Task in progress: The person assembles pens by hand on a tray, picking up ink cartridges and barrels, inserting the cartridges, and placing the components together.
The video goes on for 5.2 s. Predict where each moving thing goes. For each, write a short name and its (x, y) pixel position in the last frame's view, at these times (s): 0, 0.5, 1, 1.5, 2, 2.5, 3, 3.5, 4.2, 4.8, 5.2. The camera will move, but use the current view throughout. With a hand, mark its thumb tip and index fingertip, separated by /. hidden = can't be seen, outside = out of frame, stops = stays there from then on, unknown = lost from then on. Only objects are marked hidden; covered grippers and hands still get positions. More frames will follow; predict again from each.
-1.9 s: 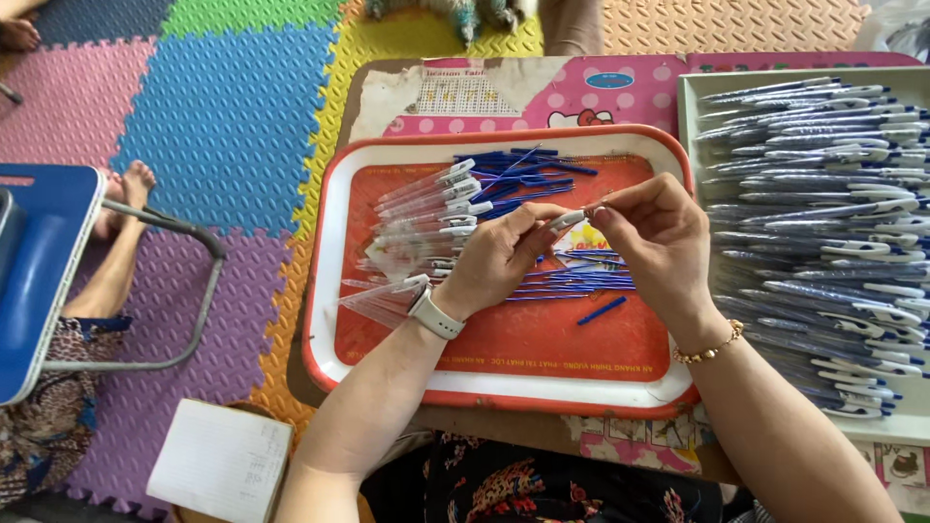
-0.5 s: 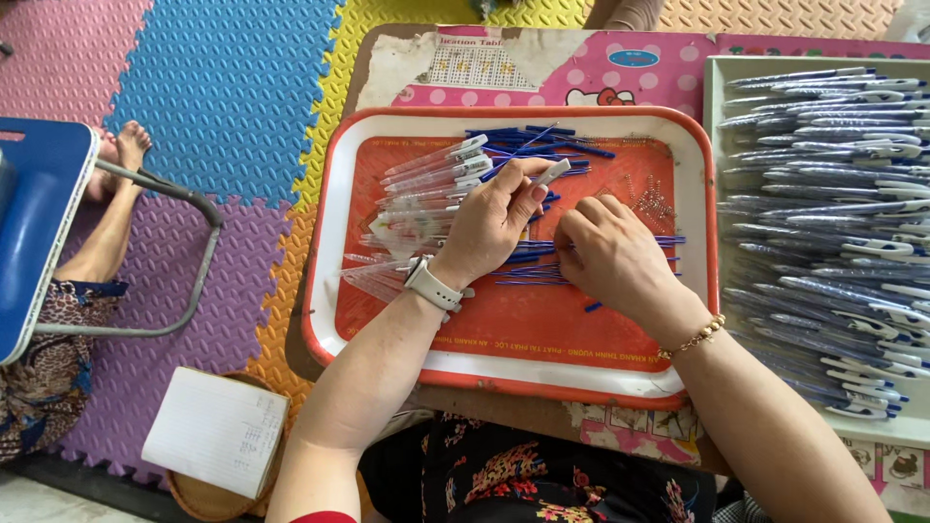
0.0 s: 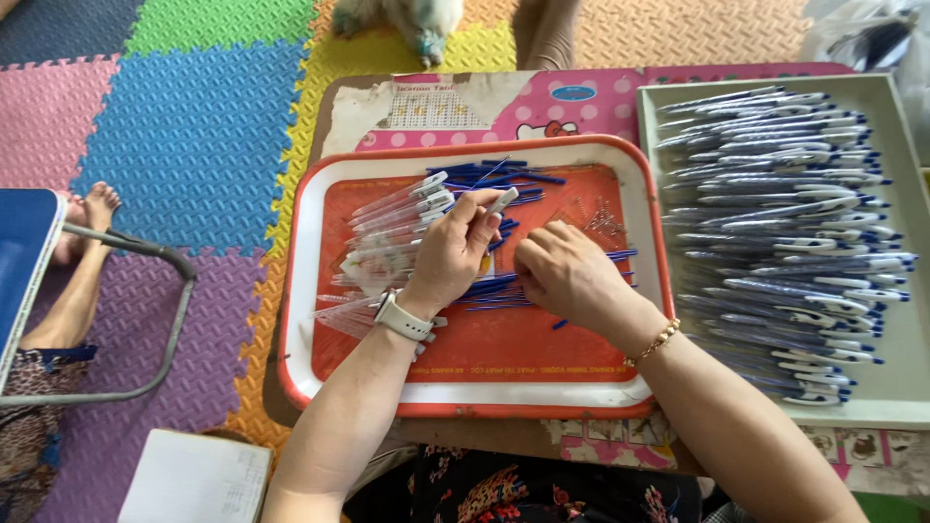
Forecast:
clear pen barrel with white clip: (498, 202) (490, 196) (526, 223) (529, 228) (538, 232) (522, 221) (517, 215) (514, 213) (528, 228) stops
thin blue ink cartridge: hidden (600, 187) (612, 200) (613, 203) (601, 189) hidden hidden hidden hidden hidden hidden
short blue pen plunger: (561, 324) (561, 324) (561, 324) (561, 324) (561, 324) (561, 324) (561, 324) (565, 316) (574, 217) (557, 212) (555, 215)
left hand: (495, 214)/(505, 195) (483, 213)/(492, 189) (519, 236)/(527, 217) (528, 236)/(536, 217) (537, 242)/(548, 221) (520, 233)/(529, 210) (513, 228)/(521, 207) (510, 224)/(519, 204) (526, 234)/(538, 215) stops
right hand: (525, 279)/(528, 268) (574, 218)/(576, 200) (567, 213)/(574, 205) (568, 214)/(575, 206) (566, 215)/(658, 141) (613, 183)/(610, 159) (593, 215)/(596, 206) (573, 331)/(582, 309) (586, 222)/(582, 210) (577, 210)/(593, 197) (569, 212)/(582, 201)

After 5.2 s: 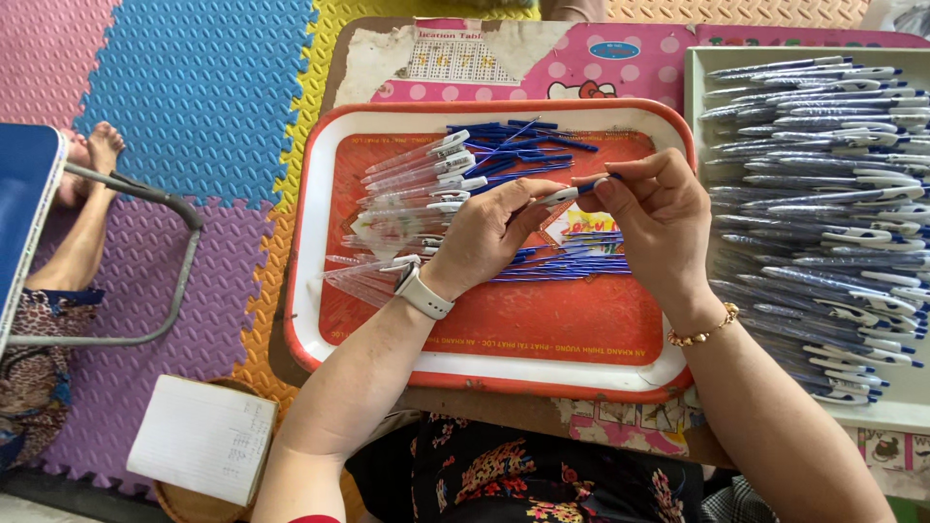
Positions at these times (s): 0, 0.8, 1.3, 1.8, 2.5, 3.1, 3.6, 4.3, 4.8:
clear pen barrel with white clip: (555, 196) (545, 199) (578, 178) (582, 184) (576, 189) (583, 186) (556, 210) (842, 130) hidden
short blue pen plunger: (594, 185) (587, 187) (620, 162) hidden hidden hidden hidden hidden hidden
left hand: (554, 206)/(568, 184) (547, 208)/(558, 194) (548, 206)/(563, 181) (550, 203)/(566, 181) (541, 210)/(558, 185) (546, 209)/(565, 186) (554, 216)/(559, 206) (528, 189)/(537, 166) (519, 181)/(529, 167)
right hand: (602, 183)/(617, 171) (589, 187)/(595, 172) (637, 159)/(645, 149) (628, 166)/(629, 158) (614, 174)/(618, 178) (618, 173)/(620, 170) (569, 210)/(560, 193) (899, 141)/(888, 113) (766, 143)/(790, 99)

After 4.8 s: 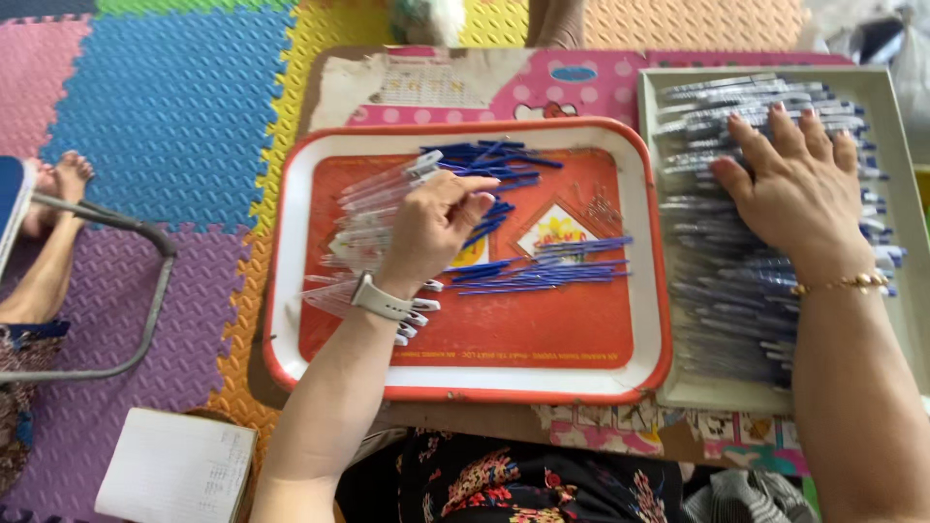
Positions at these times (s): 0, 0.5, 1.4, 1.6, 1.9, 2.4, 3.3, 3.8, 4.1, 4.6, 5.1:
clear pen barrel with white clip: hidden hidden hidden (482, 206) (503, 203) (513, 212) (530, 207) (540, 192) (537, 202) (532, 205) (513, 191)
short blue pen plunger: hidden hidden (479, 245) (485, 235) (507, 228) (533, 211) (556, 201) (582, 179) (568, 192) (563, 194) (603, 183)
left hand: (488, 198)/(497, 185) (468, 186)/(473, 184) (472, 222)/(468, 217) (488, 209)/(492, 201) (505, 208)/(511, 188) (516, 223)/(518, 199) (522, 227)/(523, 193) (515, 213)/(528, 197) (508, 221)/(523, 221) (514, 220)/(533, 223) (497, 209)/(502, 198)
right hand: (712, 158)/(732, 117) (539, 245)/(527, 218) (508, 242)/(514, 237) (525, 233)/(514, 217) (538, 216)/(527, 207) (549, 199)/(578, 182) (557, 196)/(572, 185) (593, 169)/(603, 159) (586, 177)/(593, 168) (566, 180)/(575, 171) (616, 150)/(628, 158)

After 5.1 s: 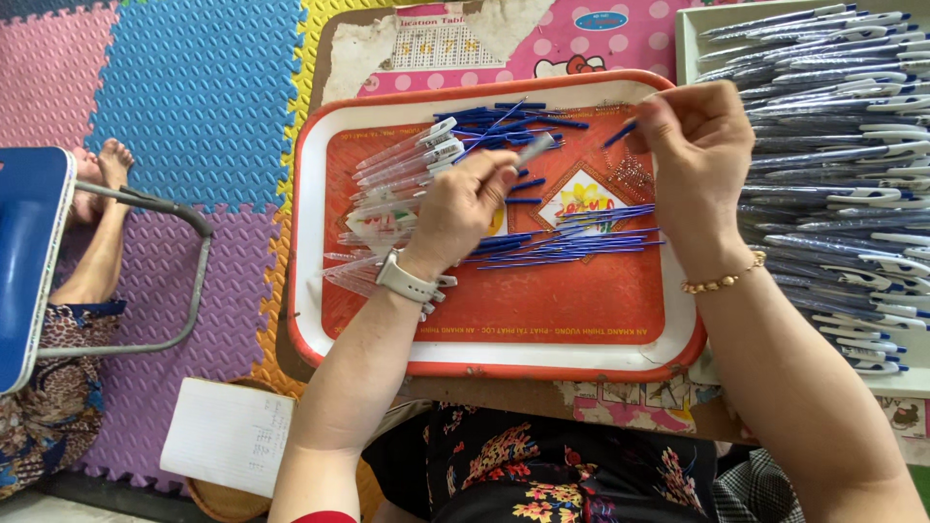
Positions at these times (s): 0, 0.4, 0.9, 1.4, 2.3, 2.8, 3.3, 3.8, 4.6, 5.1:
clear pen barrel with white clip: (532, 151) (525, 146) (538, 162) (546, 172) (521, 137) (520, 138) (513, 132) (503, 124) (546, 172) (553, 173)
short blue pen plunger: (622, 132) (511, 208) stops
left hand: (514, 172)/(520, 160) (506, 162)/(515, 151) (523, 176)/(531, 165) (534, 185)/(543, 168) (496, 159)/(521, 154) (499, 162)/(516, 152) (497, 156)/(512, 148) (483, 149)/(506, 147) (524, 188)/(551, 193) (529, 190)/(554, 193)
right hand: (647, 98)/(662, 107) (610, 145)/(624, 137) (593, 138)/(605, 92) (577, 151)/(590, 133) (554, 216)/(554, 204) (534, 261)/(544, 242) (542, 257)/(532, 234) (544, 244)/(543, 231) (653, 109)/(713, 77) (659, 106)/(727, 75)

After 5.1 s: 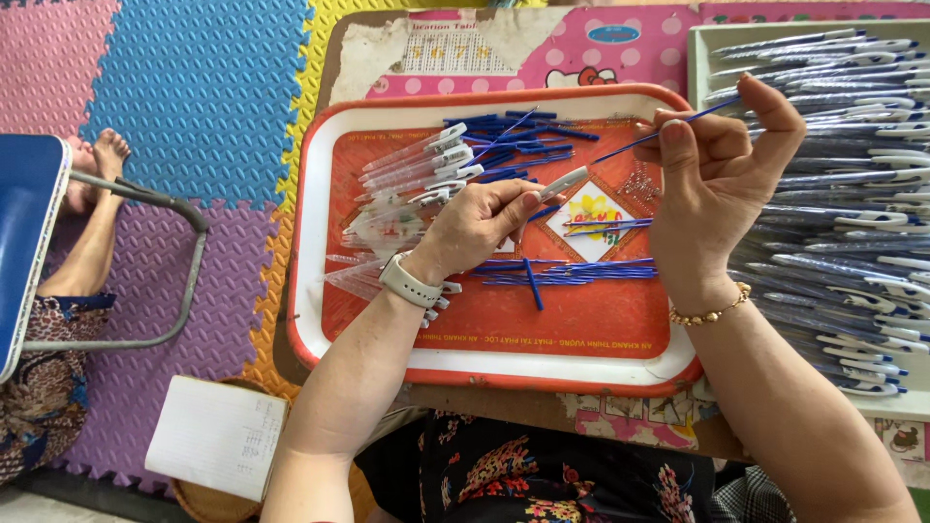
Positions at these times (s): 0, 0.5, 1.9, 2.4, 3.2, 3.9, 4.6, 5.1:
short blue pen plunger: (545, 212) (545, 212) (605, 144) (600, 165) (587, 165) (590, 161) (578, 172) hidden
left hand: (537, 199)/(561, 203) (536, 199)/(562, 200) (523, 191)/(547, 188) (534, 203)/(550, 207) (533, 200)/(550, 208) (535, 198)/(554, 207) (537, 203)/(560, 206) (540, 199)/(555, 214)
right hand: (673, 121)/(742, 94) (667, 122)/(733, 92) (622, 141)/(620, 136) (595, 169)/(596, 148) (605, 154)/(618, 159) (614, 144)/(627, 147) (583, 173)/(593, 173) (594, 166)/(606, 159)

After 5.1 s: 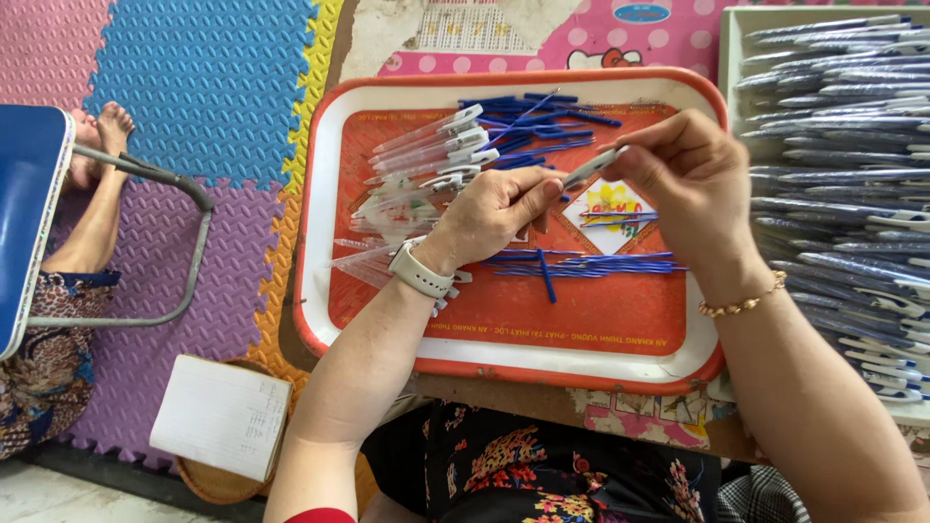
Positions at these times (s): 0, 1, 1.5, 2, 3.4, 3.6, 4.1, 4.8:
short blue pen plunger: (546, 276) (546, 276) (574, 228) (603, 177) (561, 231) stops
clear pen barrel with white clip: hidden hidden (484, 220) (522, 168) (542, 178) (541, 178) (550, 181) (564, 183)
thin blue ink cartridge: hidden hidden hidden (597, 216) (635, 170) (640, 154) (638, 147) (690, 151)
thin blue ink cartridge: hidden hidden hidden (603, 226) (675, 208) (627, 212) stops
left hand: (558, 188)/(571, 205) (540, 176)/(552, 172) (486, 221)/(481, 206) (520, 173)/(522, 166) (526, 175)/(548, 163) (525, 174)/(548, 165) (532, 186)/(555, 169) (547, 187)/(569, 168)
right hand: (616, 155)/(628, 149) (889, 148)/(910, 111) (546, 272)/(569, 267) (612, 199)/(595, 162) (638, 183)/(633, 162) (650, 169)/(642, 151) (633, 168)/(644, 167) (606, 155)/(611, 148)

